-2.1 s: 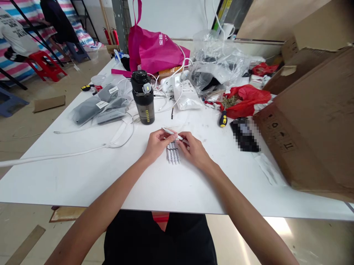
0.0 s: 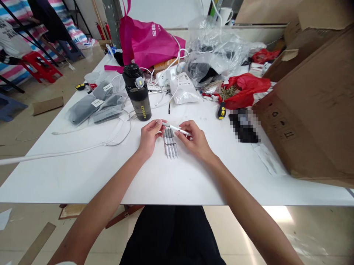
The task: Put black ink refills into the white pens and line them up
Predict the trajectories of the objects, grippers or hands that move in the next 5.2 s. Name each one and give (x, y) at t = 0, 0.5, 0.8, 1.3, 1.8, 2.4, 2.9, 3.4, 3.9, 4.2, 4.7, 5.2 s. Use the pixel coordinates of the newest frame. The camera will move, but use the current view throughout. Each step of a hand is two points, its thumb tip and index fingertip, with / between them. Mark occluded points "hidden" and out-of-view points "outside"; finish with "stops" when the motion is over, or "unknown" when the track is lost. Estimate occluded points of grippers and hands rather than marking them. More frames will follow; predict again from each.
white pen with grey grip: (177, 130) (170, 129) (175, 127) (182, 125) (184, 128) (224, 127) (221, 128) (193, 133) (189, 146) (188, 147) (186, 146) (192, 150)
white pen with grey grip: (166, 144) (166, 144) (166, 144) (166, 144) (166, 144) (166, 144) (166, 144) (166, 144) (166, 144) (166, 144) (164, 146) (160, 135)
left hand: (164, 120)/(167, 123) (164, 120)/(167, 124) (164, 121)/(168, 123) (174, 130)/(175, 126) (176, 134)/(177, 130) (161, 117)/(164, 125) (171, 130)/(171, 129) (167, 133)/(169, 131) (168, 134)/(171, 133) (166, 133)/(169, 131) (164, 132)/(164, 127) (163, 136)/(161, 133)
right hand: (176, 132)/(179, 129) (180, 126)/(179, 138) (184, 123)/(184, 129) (194, 117)/(191, 114) (195, 118)/(196, 123) (235, 111)/(229, 122) (238, 102)/(223, 116) (196, 129)/(199, 132) (195, 143)/(200, 148) (193, 142)/(198, 146) (190, 138)/(196, 145) (186, 119)/(193, 130)

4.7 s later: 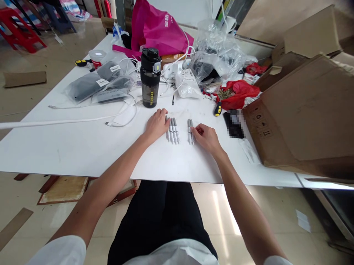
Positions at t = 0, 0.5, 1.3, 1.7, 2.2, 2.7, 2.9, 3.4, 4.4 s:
white pen with grey grip: (192, 130) (198, 135) stops
white pen with grey grip: (168, 132) (165, 121) (184, 115) (186, 115) (185, 117) (186, 116) (186, 116) (183, 119) (184, 119)
left hand: (168, 119)/(169, 115) (167, 123)/(165, 120) (176, 111)/(173, 111) (175, 110)/(171, 108) (173, 112)/(170, 107) (176, 111)/(174, 105) (178, 108)/(178, 107) (176, 106)/(172, 111) (182, 114)/(178, 115)
right hand: (191, 127)/(196, 135) (191, 109)/(195, 121) (187, 118)/(184, 119) (189, 117)/(186, 118) (187, 120)/(182, 119) (187, 119)/(183, 119) (187, 120)/(182, 120) (183, 121)/(178, 123) (183, 123)/(183, 122)

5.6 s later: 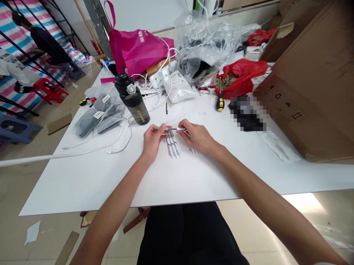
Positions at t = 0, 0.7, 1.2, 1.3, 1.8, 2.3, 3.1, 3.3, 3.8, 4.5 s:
left hand: (166, 124)/(160, 132) (167, 124)/(162, 130) (157, 119)/(154, 124) (160, 120)/(157, 125) (174, 131)/(174, 129) (175, 133)/(175, 130) (174, 133)/(173, 129) stops

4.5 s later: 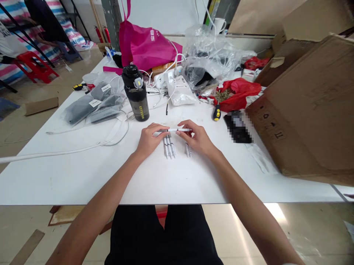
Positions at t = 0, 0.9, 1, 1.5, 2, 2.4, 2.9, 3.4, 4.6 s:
white pen with grey grip: (173, 130) (177, 126) (180, 124) (180, 127) (198, 120) (217, 127) (218, 124) (210, 133) (192, 148)
white pen with grey grip: (165, 146) (165, 146) (165, 146) (165, 146) (165, 146) (165, 146) (165, 146) (156, 143) (165, 124)
left hand: (171, 132)/(171, 128) (174, 131)/(173, 129) (174, 130)/(174, 130) (177, 133)/(175, 133) (175, 132)/(172, 126) (163, 122)/(163, 124) (167, 132)/(166, 128) (161, 131)/(160, 126) (153, 116)/(156, 116)
right hand: (177, 131)/(178, 128) (185, 123)/(188, 119) (185, 125)/(183, 116) (182, 126)/(181, 123) (203, 109)/(199, 116) (239, 106)/(226, 125) (242, 103)/(223, 122) (212, 133)/(208, 127) (193, 150)/(190, 140)

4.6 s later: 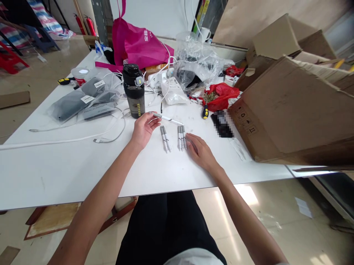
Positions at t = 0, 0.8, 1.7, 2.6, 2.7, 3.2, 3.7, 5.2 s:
white pen with grey grip: (168, 119) (180, 115) (182, 119) (181, 118) (181, 118) (179, 119) (182, 118) (178, 123)
left hand: (153, 114)/(155, 113) (161, 119)/(162, 116) (169, 121)/(163, 120) (168, 120)/(164, 124) (168, 119)/(163, 125) (168, 120)/(163, 125) (161, 115)/(156, 120) (172, 126)/(168, 125)
right hand: (189, 144)/(185, 136) (176, 123)/(176, 126) (172, 127)/(174, 133) (174, 126)/(172, 130) (174, 126)/(171, 128) (174, 126)/(171, 128) (175, 125)/(170, 125) (170, 130)/(168, 129)

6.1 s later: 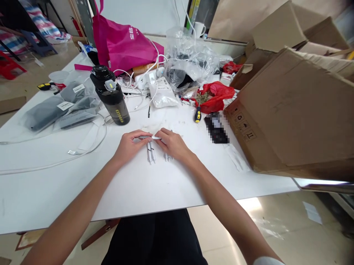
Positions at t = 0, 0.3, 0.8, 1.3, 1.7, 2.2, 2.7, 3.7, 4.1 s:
white pen with grey grip: (153, 138) (153, 136) (150, 135) (150, 136) (151, 136) (151, 132) (152, 131) (156, 133) (188, 131)
left hand: (153, 139)/(153, 136) (152, 138)/(152, 135) (150, 136)/(151, 134) (150, 138)/(151, 135) (150, 138)/(150, 134) (149, 135)/(148, 132) (149, 135)/(148, 131) (156, 139)/(151, 141) (144, 131)/(145, 135)
right hand: (156, 139)/(155, 140) (154, 138)/(155, 136) (155, 137)/(153, 136) (156, 136)/(156, 140) (157, 135)/(159, 141) (160, 129)/(160, 128) (158, 131)/(157, 122) (161, 124)/(165, 130) (202, 106)/(196, 124)

